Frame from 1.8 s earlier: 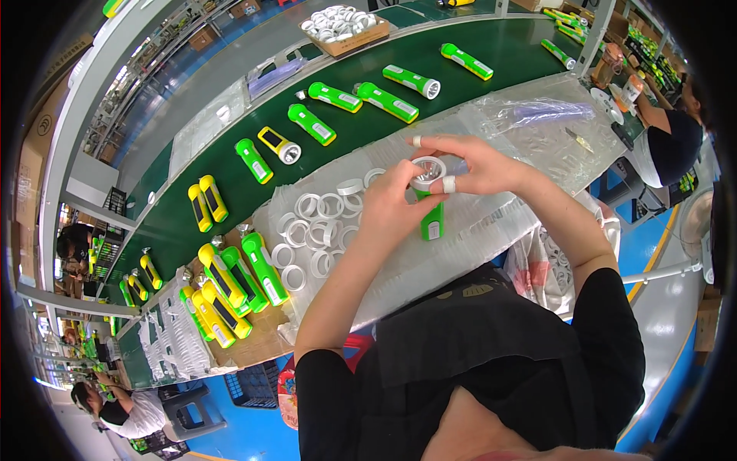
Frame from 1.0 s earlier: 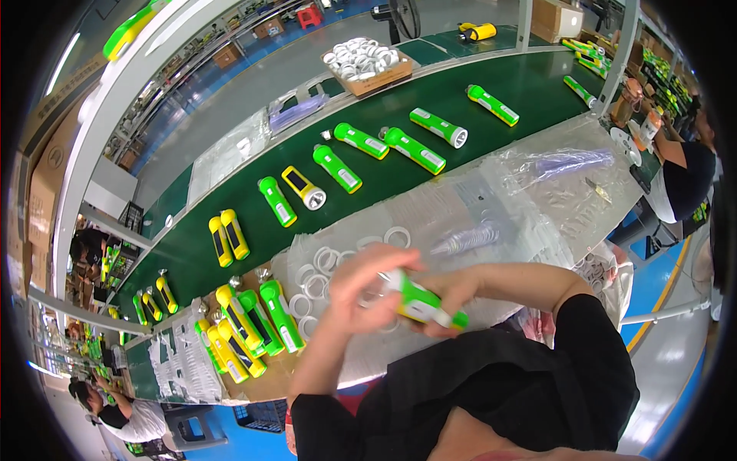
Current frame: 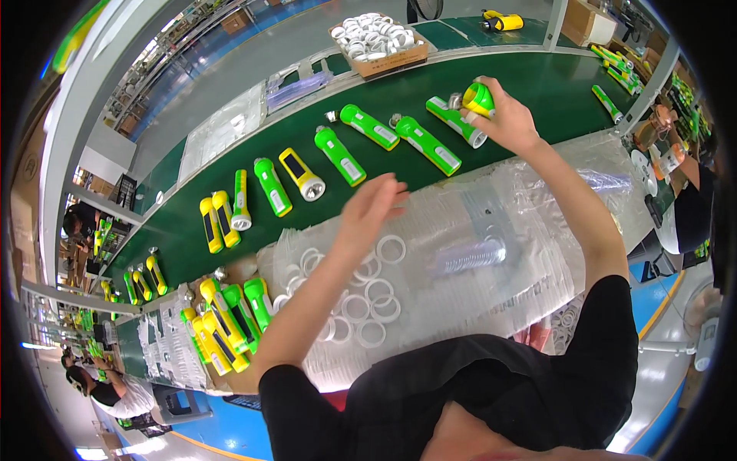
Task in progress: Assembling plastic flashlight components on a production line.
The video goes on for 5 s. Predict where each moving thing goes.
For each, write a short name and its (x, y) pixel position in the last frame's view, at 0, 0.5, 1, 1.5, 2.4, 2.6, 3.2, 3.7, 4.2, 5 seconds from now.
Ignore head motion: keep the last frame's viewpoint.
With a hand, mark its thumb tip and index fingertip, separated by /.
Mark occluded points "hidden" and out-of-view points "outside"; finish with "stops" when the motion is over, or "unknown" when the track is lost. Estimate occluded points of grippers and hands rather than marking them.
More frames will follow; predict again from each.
green and yellow flashlight: (480, 100) (431, 286) (428, 388) (474, 352) (448, 379) (446, 381) (439, 326) (431, 326) (447, 338) (448, 327)
white plastic ring: hidden hidden hidden hidden hidden hidden (380, 240) (409, 289) (454, 290) (459, 273)
left hand: (381, 179)/(393, 177) (361, 241)/(394, 236) (427, 347)/(444, 315) (437, 267)/(430, 237) (436, 334)/(451, 313) (434, 335)/(450, 309) (388, 255)/(381, 234) (413, 309)/(415, 285) (456, 304)/(454, 275) (466, 290)/(462, 265)
right hand: (469, 114)/(481, 81) (418, 282)/(433, 233) (408, 330)/(397, 306) (480, 300)/(465, 284) (441, 332)/(426, 306) (439, 332)/(426, 303) (424, 288)/(420, 259) (417, 290)/(410, 252) (470, 290)/(460, 267) (452, 287)/(470, 247)

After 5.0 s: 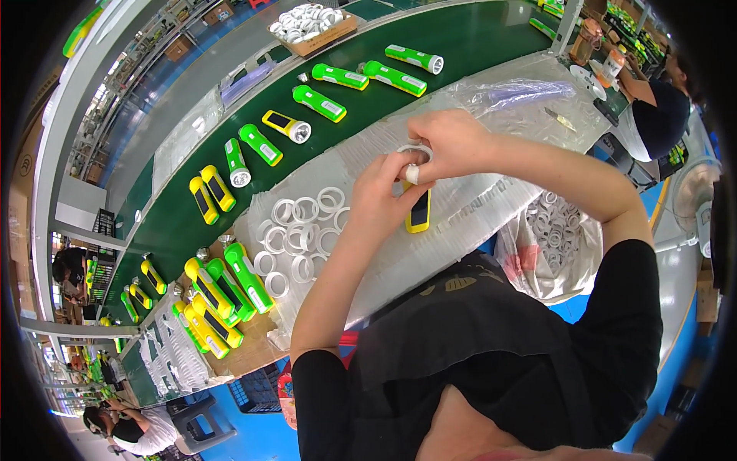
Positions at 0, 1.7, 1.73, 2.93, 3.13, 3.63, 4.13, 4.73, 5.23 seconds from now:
green and yellow flashlight: (418, 204) (263, 114) (262, 115) (276, 125) stops
green and yellow flashlight: (395, 78) (394, 65) (394, 65) (427, 243) (446, 237) (436, 243) (422, 259) (406, 208) (408, 212)
white plastic ring: (415, 159) (276, 125) (276, 125) (288, 132) stops
white plastic ring: hidden hidden hidden hidden hidden hidden hidden (349, 180) (383, 182)
left hand: (430, 184)/(417, 159) (272, 126)/(266, 129) (272, 126)/(268, 130) (401, 199)/(397, 173) (404, 190)/(386, 163) (416, 224)/(418, 196) (402, 238)/(414, 215) (364, 200)/(348, 183) (399, 214)/(388, 182)
right hand: (415, 181)/(422, 145) (393, 79)/(400, 55) (390, 77)/(399, 53) (417, 210)/(400, 198) (439, 195)/(421, 189) (423, 215)/(407, 204) (406, 233)/(390, 216) (394, 189)/(383, 169) (396, 189)/(385, 157)

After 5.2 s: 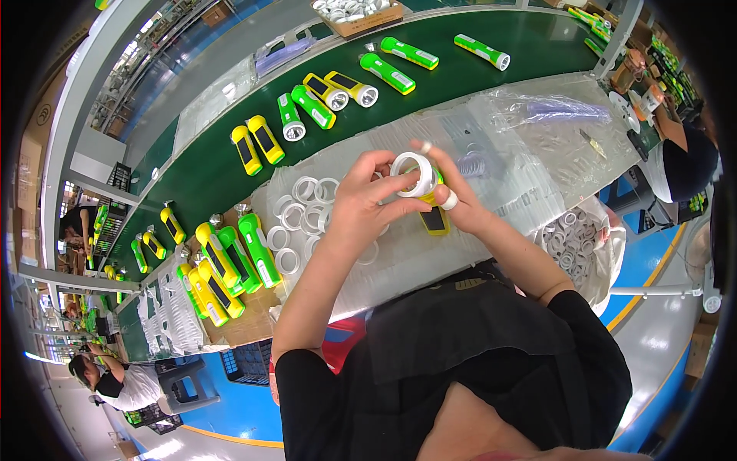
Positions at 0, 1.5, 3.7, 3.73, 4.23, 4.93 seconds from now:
green and yellow flashlight: (432, 207) (464, 242) (296, 136) (276, 133) (242, 125) (260, 136)
green and yellow flashlight: (409, 53) (409, 53) (409, 53) (409, 53) (426, 39) (434, 164)
white plastic ring: (411, 174) (476, 199) (255, 140) (239, 142) (245, 145) (262, 154)
left hand: (422, 209)/(417, 174) (467, 190)/(457, 161) (253, 134)/(255, 128) (240, 136)/(241, 134) (268, 132)/(259, 129) (384, 148)/(402, 139)
right hand: (422, 182)/(416, 149) (463, 185)/(462, 150) (396, 84)/(401, 71) (405, 72)/(410, 57) (426, 53)/(428, 29) (427, 187)/(429, 139)

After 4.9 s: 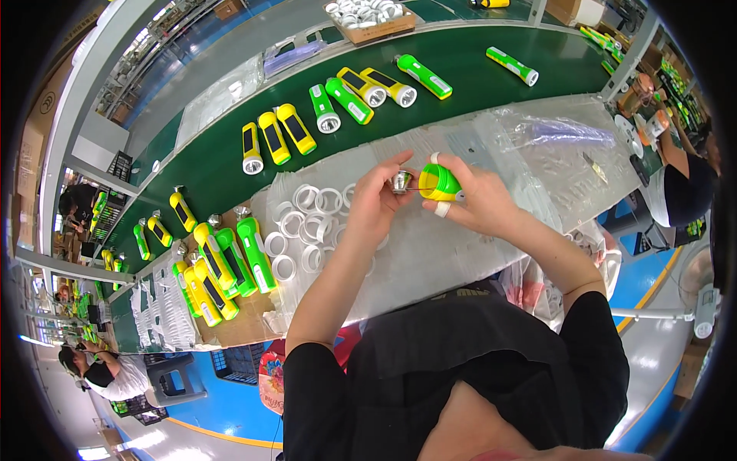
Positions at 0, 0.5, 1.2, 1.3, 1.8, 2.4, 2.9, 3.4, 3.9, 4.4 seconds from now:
green and yellow flashlight: (439, 183) (438, 278) (466, 264) (462, 266) (446, 279) (435, 226) (435, 228) (446, 236) (454, 235) (453, 236)
white plastic ring: hidden hidden hidden hidden hidden (371, 227) (411, 192) (438, 197) (456, 191) (456, 183)
left hand: (391, 163)/(409, 155) (416, 237)/(440, 223) (437, 217)/(437, 183) (441, 235)/(448, 203) (429, 249)/(441, 228) (381, 246)/(375, 214) (417, 221)/(417, 194) (439, 233)/(438, 198) (462, 219)/(454, 191) (462, 213)/(454, 184)
right hand: (430, 205)/(436, 158) (427, 238)/(412, 224) (459, 228)/(443, 214) (452, 233)/(437, 217) (431, 250)/(418, 232) (422, 206)/(415, 181) (416, 211)/(406, 182) (453, 212)/(447, 177) (468, 202)/(470, 180) (450, 196)/(472, 172)

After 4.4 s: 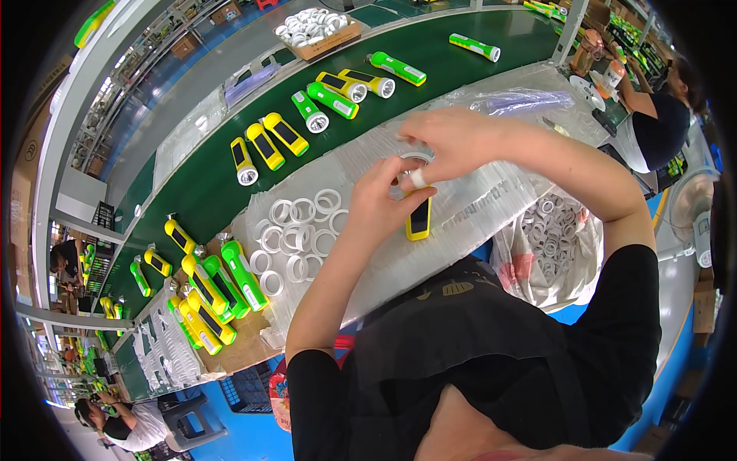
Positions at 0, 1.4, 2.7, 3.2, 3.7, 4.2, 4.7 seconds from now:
green and yellow flashlight: (418, 210) (201, 164) (244, 150) stops
green and yellow flashlight: (398, 68) (404, 71) (407, 260) (435, 242) (427, 244) (409, 248) (393, 214)
white plastic ring: (416, 165) (191, 182) (248, 165) stops
left hand: (430, 193)/(415, 167) (196, 172)/(190, 177) (385, 233)/(396, 215) (397, 191)/(381, 167) (404, 224)/(406, 194) (390, 223)/(388, 199) (358, 215)/(347, 203)
right hand: (413, 178)/(430, 152) (394, 65)/(398, 43) (376, 242)/(369, 229) (422, 202)/(406, 199) (407, 217)/(393, 207) (396, 214)/(377, 205) (378, 196)/(368, 178)

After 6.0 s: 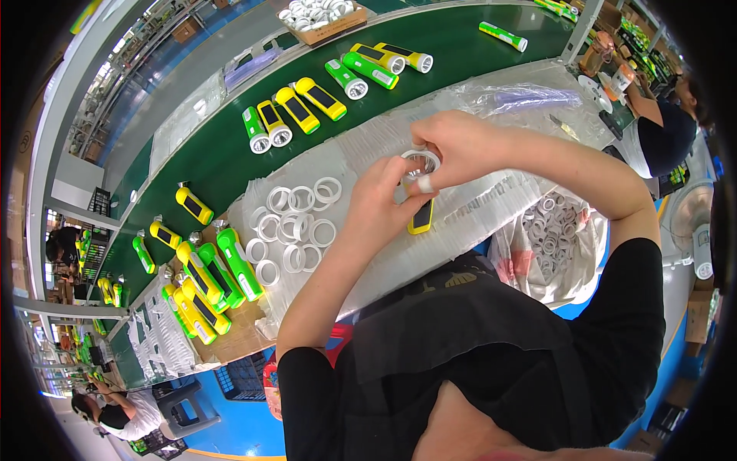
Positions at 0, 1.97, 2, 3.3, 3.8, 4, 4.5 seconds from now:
green and yellow flashlight: (420, 207) (218, 144) (222, 142) (228, 147) stops
green and yellow flashlight: (370, 70) (370, 69) (371, 70) (402, 264) (436, 241) (436, 241) (408, 259)
white plastic ring: (419, 165) (212, 162) (213, 162) (227, 166) stops
left hand: (432, 193)/(418, 166) (221, 157)/(211, 156) (225, 158)/(215, 155) (394, 226)/(407, 208) (395, 186)/(381, 159) (403, 199)/(398, 167) (391, 235)/(402, 209)
right hand: (425, 188)/(431, 154) (373, 77)/(367, 57) (373, 77)/(368, 57) (380, 225)/(370, 217) (427, 200)/(412, 193) (421, 208)/(407, 197) (392, 237)/(379, 225)

